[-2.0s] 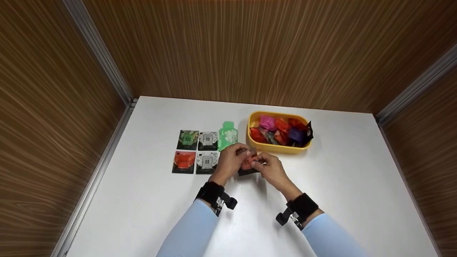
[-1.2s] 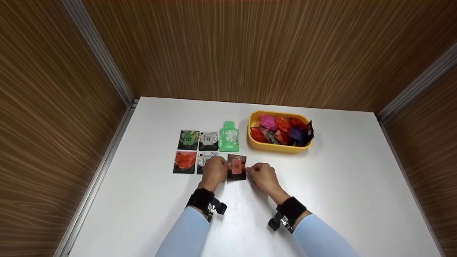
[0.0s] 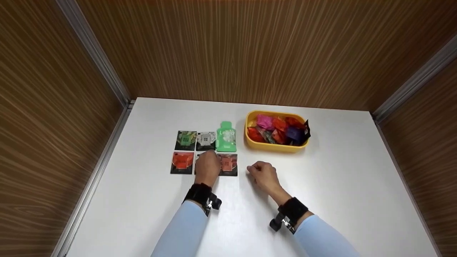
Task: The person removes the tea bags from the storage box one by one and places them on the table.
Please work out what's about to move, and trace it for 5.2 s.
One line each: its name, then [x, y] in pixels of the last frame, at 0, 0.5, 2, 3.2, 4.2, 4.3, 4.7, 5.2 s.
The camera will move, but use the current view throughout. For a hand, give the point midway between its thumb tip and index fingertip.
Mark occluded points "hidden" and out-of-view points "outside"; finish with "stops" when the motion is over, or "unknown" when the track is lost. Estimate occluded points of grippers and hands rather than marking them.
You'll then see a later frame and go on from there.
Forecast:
red foil tea packet: [295, 124] [295, 124] [292, 123] [255, 144] [249, 162] [247, 164] stops
left hand: [222, 158] [243, 149] [259, 143] [256, 145] [243, 162] stops
right hand: [253, 168] [258, 159] [301, 125] [266, 152] [259, 164] stops

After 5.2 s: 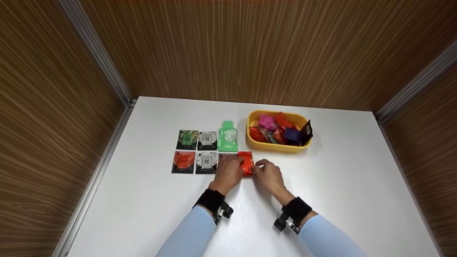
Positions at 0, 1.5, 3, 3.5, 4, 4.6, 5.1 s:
dark purple tea packet: [292, 134] [289, 133] [265, 145] [264, 161] [262, 164] stops
left hand: [248, 163] [268, 142] [264, 144] [257, 155] [255, 167] [255, 165] [257, 160]
right hand: [258, 164] [298, 134] [272, 146] [272, 160] [270, 163] [269, 163] [273, 159]

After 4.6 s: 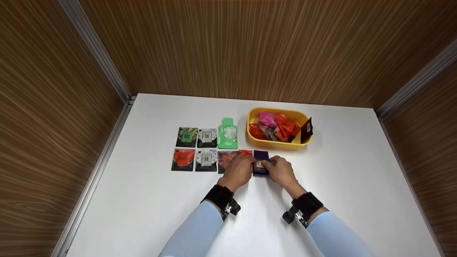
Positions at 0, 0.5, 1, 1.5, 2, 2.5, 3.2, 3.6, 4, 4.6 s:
pinkish-brown square tea bag: [307, 129] [307, 129] [307, 129] [306, 129] [305, 128] [277, 140] [269, 151] [272, 158] [280, 162] [282, 165]
left hand: [255, 162] [257, 158] [259, 143] [265, 134] [266, 133] [269, 134] [265, 152] [266, 158] [267, 160] [268, 164]
right hand: [269, 161] [273, 156] [293, 138] [317, 123] [315, 129] [291, 141] [281, 153] [282, 157] [291, 160] [293, 163]

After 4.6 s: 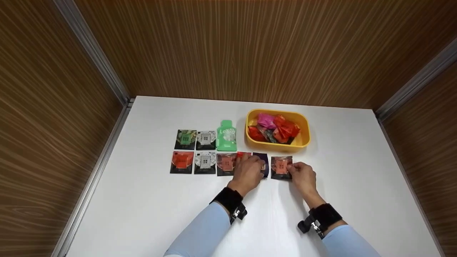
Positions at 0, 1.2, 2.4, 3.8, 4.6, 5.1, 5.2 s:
red foil tea packet: [285, 126] [285, 126] [285, 126] [281, 121] [276, 149] [296, 163] [299, 166]
left hand: [267, 166] [267, 167] [269, 141] [272, 134] [277, 155] [277, 174] [276, 178]
right hand: [293, 165] [292, 164] [292, 138] [287, 127] [285, 153] [304, 168] [307, 171]

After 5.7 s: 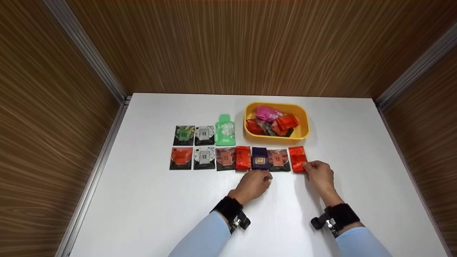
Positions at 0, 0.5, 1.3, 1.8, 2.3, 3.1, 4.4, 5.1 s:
red foil tea packet: [288, 121] [288, 121] [288, 121] [288, 121] [288, 121] [281, 123] [275, 152] [307, 156]
left hand: [275, 179] [274, 180] [273, 181] [272, 158] [267, 133] [272, 134] [275, 156] [280, 174]
right hand: [309, 163] [308, 164] [311, 164] [310, 145] [297, 121] [289, 118] [282, 156] [315, 158]

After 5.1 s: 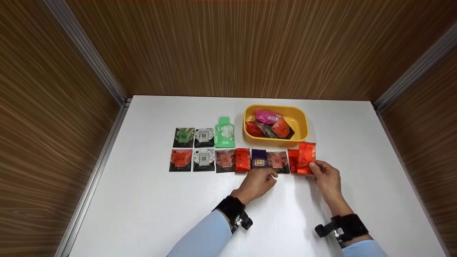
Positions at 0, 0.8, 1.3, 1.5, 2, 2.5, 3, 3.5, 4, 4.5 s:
left hand: [279, 176] [277, 185] [277, 186] [276, 186] [277, 186] [272, 150] [268, 130] [270, 134] stops
right hand: [314, 160] [325, 162] [323, 165] [323, 166] [325, 161] [302, 136] [287, 124] [286, 128] [287, 122] [283, 126]

